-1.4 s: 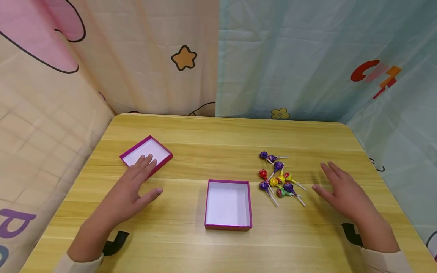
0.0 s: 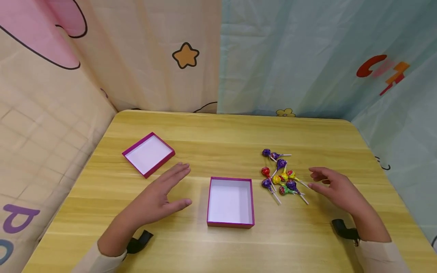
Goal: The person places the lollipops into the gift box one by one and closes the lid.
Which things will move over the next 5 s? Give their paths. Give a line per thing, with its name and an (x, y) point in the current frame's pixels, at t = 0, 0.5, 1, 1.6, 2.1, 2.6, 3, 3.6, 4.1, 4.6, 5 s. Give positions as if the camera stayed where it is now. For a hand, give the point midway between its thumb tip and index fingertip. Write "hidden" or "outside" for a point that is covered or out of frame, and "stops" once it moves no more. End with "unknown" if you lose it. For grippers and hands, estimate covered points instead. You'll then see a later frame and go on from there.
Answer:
yellow and red lollipop: (291, 174) (291, 174) (291, 174) (291, 174) (291, 174) (291, 174) (292, 175) (292, 175) (293, 171) (290, 165) (281, 163)
left hand: (188, 187) (201, 192) (211, 199) stops
right hand: (309, 178) (306, 179) (302, 183) (301, 185) (300, 185) (300, 185) (301, 184) (302, 183) (304, 178) (301, 174) (291, 172)

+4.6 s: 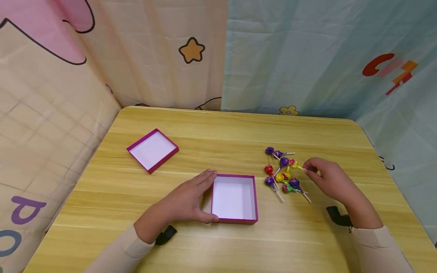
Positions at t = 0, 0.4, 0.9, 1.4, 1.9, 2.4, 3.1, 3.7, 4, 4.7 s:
yellow and red lollipop: (294, 164) (284, 162) (268, 161) (244, 165) (229, 175) (222, 180) (220, 186) (220, 187) (220, 187) (221, 183)
right hand: (304, 173) (295, 171) (279, 169) (256, 173) (241, 179) (232, 184) (229, 188) (230, 188) (230, 187) (233, 183)

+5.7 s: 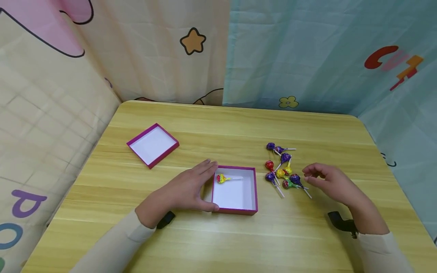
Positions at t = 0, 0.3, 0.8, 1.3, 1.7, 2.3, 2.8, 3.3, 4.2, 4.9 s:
purple lollipop: (295, 179) (295, 179) (295, 179) (295, 179) (297, 177) (282, 169) (263, 163) (234, 166) (225, 172) (222, 179)
right hand: (303, 176) (307, 189) (305, 194) (307, 192) (310, 189) (298, 177) (280, 168) (252, 167) (241, 173) (238, 181)

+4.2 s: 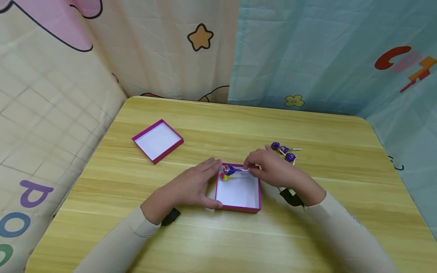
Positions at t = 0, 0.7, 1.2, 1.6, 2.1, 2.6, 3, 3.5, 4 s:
purple lollipop: (229, 170) (225, 177) (224, 181) stops
right hand: (245, 172) (241, 180) (239, 181) (239, 182) (239, 181) (238, 182) (237, 183) (237, 183) (249, 171)

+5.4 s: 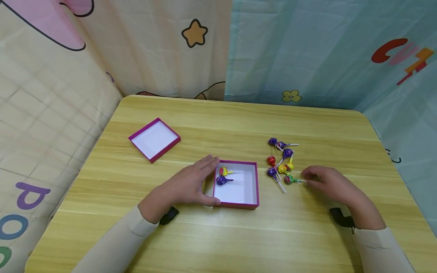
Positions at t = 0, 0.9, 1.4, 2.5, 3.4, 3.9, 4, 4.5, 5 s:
green lollipop: (290, 179) (289, 179) (289, 178) (276, 167) (246, 168) (227, 173) (226, 174) (222, 180) (221, 185)
right hand: (304, 180) (303, 183) (303, 182) (291, 173) (262, 171) (244, 176) (242, 177) (238, 182) (237, 186)

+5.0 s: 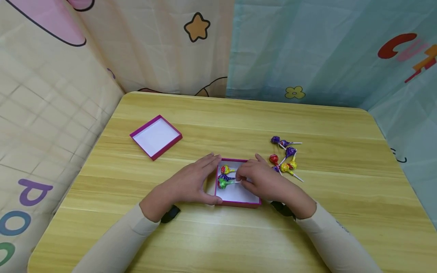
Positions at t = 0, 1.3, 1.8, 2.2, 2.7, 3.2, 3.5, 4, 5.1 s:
yellow lollipop: (285, 168) (285, 168) (285, 168) (285, 168) (285, 168) (285, 168) (285, 168) (285, 168) (271, 166)
right hand: (239, 185) (237, 187) (237, 183) (258, 170) (293, 171) (296, 177) (295, 178) (296, 177) (284, 172)

